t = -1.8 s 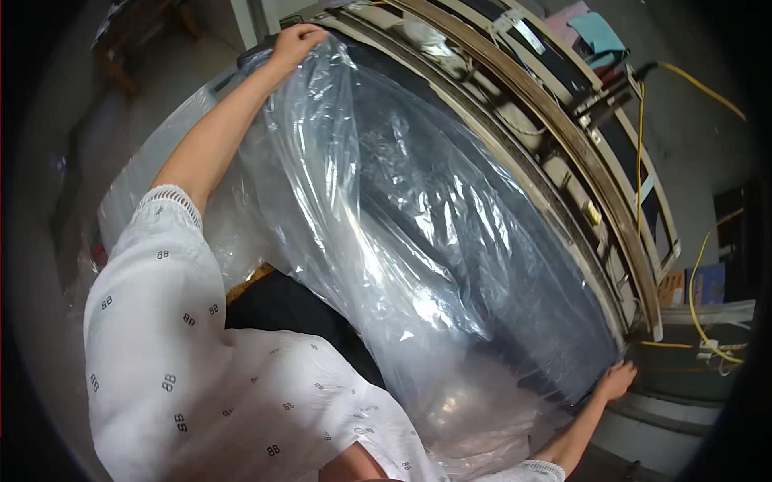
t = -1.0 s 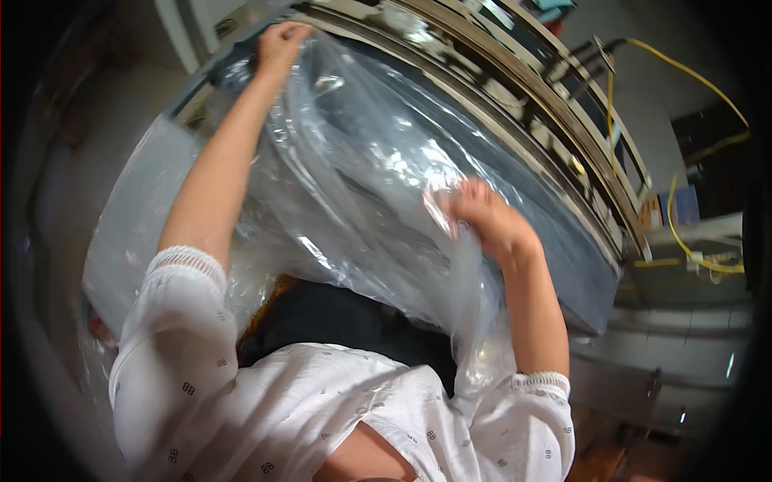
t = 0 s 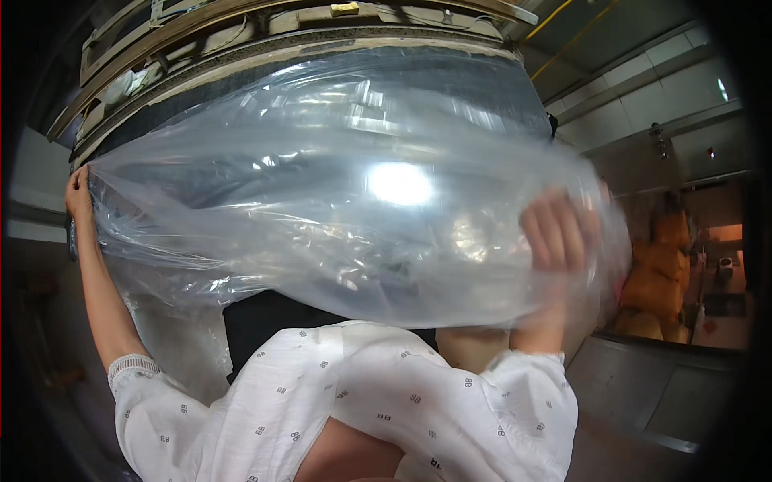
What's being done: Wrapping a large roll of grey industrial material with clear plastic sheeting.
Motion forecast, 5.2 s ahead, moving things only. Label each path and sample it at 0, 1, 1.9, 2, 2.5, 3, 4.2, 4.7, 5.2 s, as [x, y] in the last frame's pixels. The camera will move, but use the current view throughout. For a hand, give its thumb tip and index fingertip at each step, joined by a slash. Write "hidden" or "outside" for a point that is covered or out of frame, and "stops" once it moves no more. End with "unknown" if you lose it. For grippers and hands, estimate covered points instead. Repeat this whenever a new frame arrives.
clear plastic sheet: [356, 199] [328, 194] [315, 175] [311, 169] [293, 200] [252, 155] [238, 155] [182, 191] [301, 201]
left hand: [83, 168]/[81, 169] [75, 208]/[73, 206] [68, 218]/[67, 212] [69, 225]/[68, 217] [59, 344]/[56, 336] [25, 231]/[24, 225] [86, 138]/[85, 147] [38, 222]/[41, 215] [38, 293]/[40, 289]
right hand: [596, 226]/[592, 251] [488, 99]/[497, 93] [467, 74]/[472, 74] [469, 56]/[470, 57] [422, 52]/[429, 54] [499, 8]/[501, 9] [515, 38]/[517, 46] [506, 64]/[499, 68] [404, 108]/[403, 103]

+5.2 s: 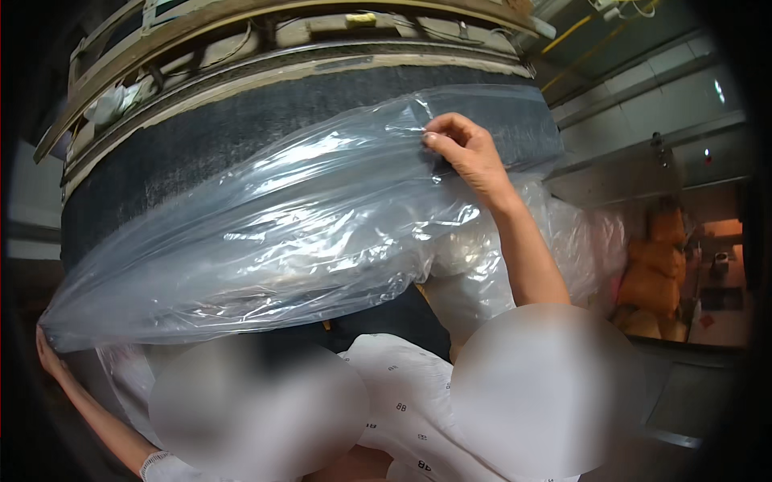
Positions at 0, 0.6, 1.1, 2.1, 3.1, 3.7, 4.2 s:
clear plastic sheet: [314, 229] [381, 213] [419, 202] [379, 228] [341, 200] [236, 209] [208, 227]
left hand: [37, 330]/[38, 325] [328, 117]/[327, 103] [451, 138]/[461, 123] [97, 172]/[97, 161] [59, 220]/[59, 219] [66, 190]/[67, 188] [69, 184]/[69, 184]
right hand: [431, 138]/[428, 132] [458, 173]/[432, 130] [473, 194]/[451, 134] [540, 222]/[545, 210] [538, 100]/[535, 94] [126, 147]/[129, 147] [426, 190]/[418, 183]

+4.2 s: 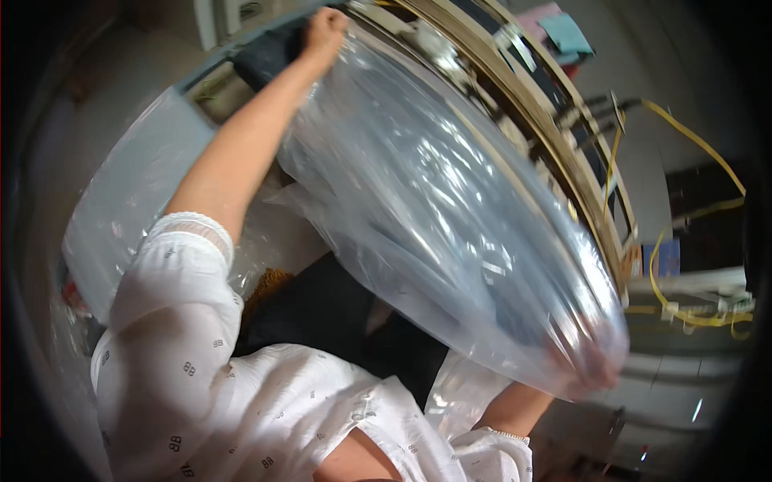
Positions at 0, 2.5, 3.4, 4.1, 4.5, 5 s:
clear plastic sheet: [440, 217] [478, 243] [439, 205] [417, 191] [399, 199] [450, 254]
left hand: [343, 19]/[340, 18] outside/[300, 5] [330, 2]/[326, 7] outside/[315, 5] [306, 19]/[308, 20] [448, 59]/[451, 49]
right hand: [554, 328]/[551, 322] [616, 314]/[617, 312] [606, 307]/[601, 310] [587, 320]/[587, 324] [587, 328]/[590, 329] [561, 290]/[562, 296]

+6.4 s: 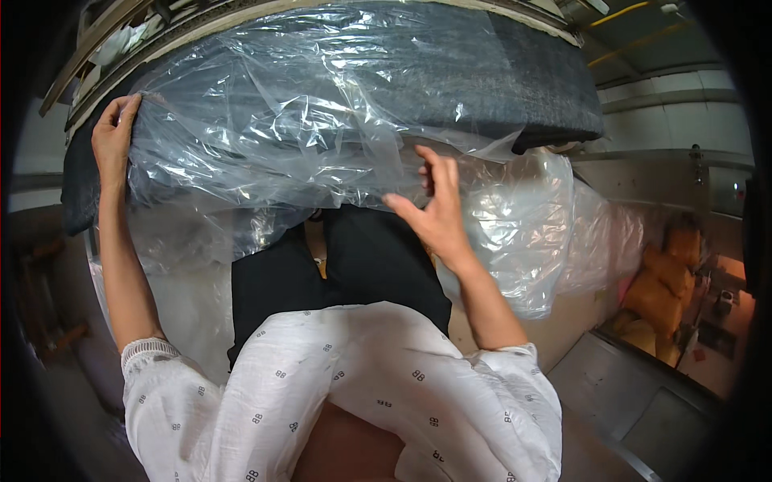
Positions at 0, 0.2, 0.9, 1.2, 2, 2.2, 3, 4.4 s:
clear plastic sheet: [314, 127] [303, 121] [319, 97] [318, 104] [295, 78] [294, 101] [305, 88] [215, 180]
left hand: [135, 99]/[136, 100] [132, 102]/[132, 102] [142, 111]/[139, 115] [117, 136]/[115, 135] [78, 128]/[82, 120] [126, 74]/[127, 74] [117, 65]/[120, 72] [55, 229]/[56, 203]
right hand: [404, 185]/[415, 169] [420, 155]/[414, 151] [498, 37]/[502, 31] [486, 45]/[481, 29] outside outside outside/[523, 8] [448, 128]/[421, 128]

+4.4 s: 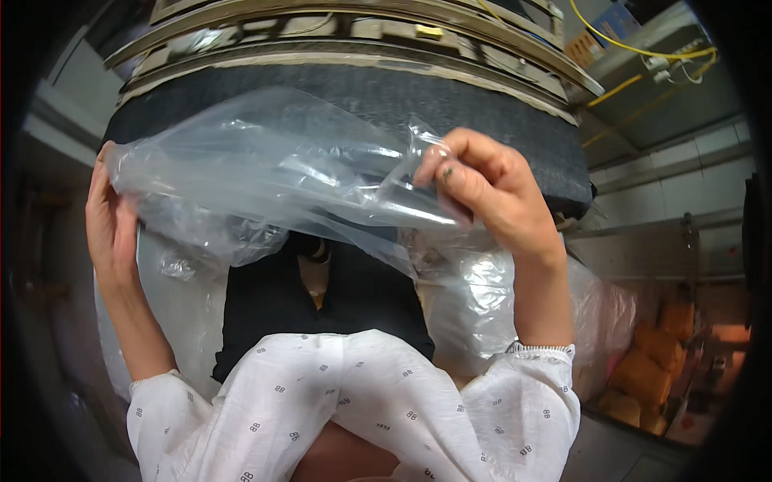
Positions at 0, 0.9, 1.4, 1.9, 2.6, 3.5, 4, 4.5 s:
clear plastic sheet: [277, 175] [304, 207] [389, 180] [363, 183] [358, 169] [434, 155] stops
clear plastic sheet: hidden hidden hidden [492, 288] [536, 289] [622, 365] [614, 380] [534, 305]
left hand: [103, 164]/[111, 145] [145, 63]/[155, 48] [98, 143]/[97, 142] unknown
right hand: [444, 169]/[428, 169] [496, 280]/[495, 273] [612, 139]/[617, 150] [555, 145]/[571, 134] [502, 247]/[509, 257] [556, 318]/[560, 315] [584, 333]/[591, 336] [472, 336]/[467, 331]

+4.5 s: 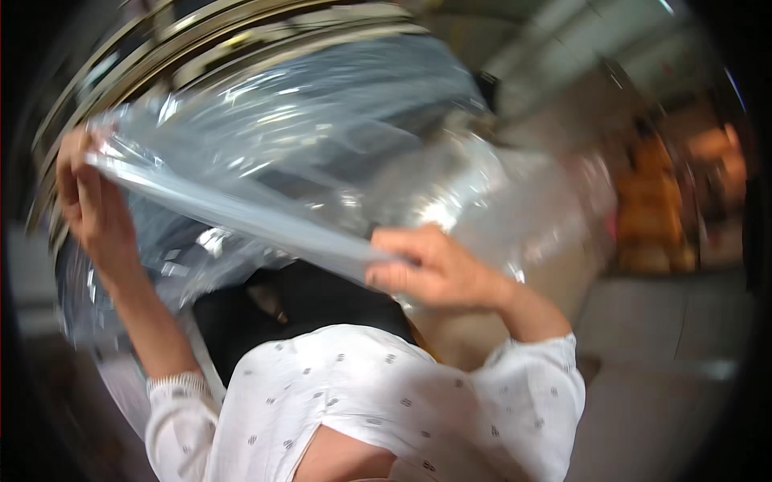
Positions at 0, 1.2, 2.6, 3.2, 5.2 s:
clear plastic sheet: [289, 145] [181, 217] [168, 241] [168, 240] [260, 217]
clear plastic sheet: [302, 229] [185, 352] [185, 352] [185, 352] hidden
left hand: [77, 178]/[84, 156] [86, 261]/[82, 267] [62, 320]/[61, 316] [59, 321]/[60, 318] unknown
right hand: [372, 280]/[370, 278] [166, 270]/[137, 243] [151, 233]/[161, 228] [152, 231]/[162, 226] [334, 91]/[330, 72]

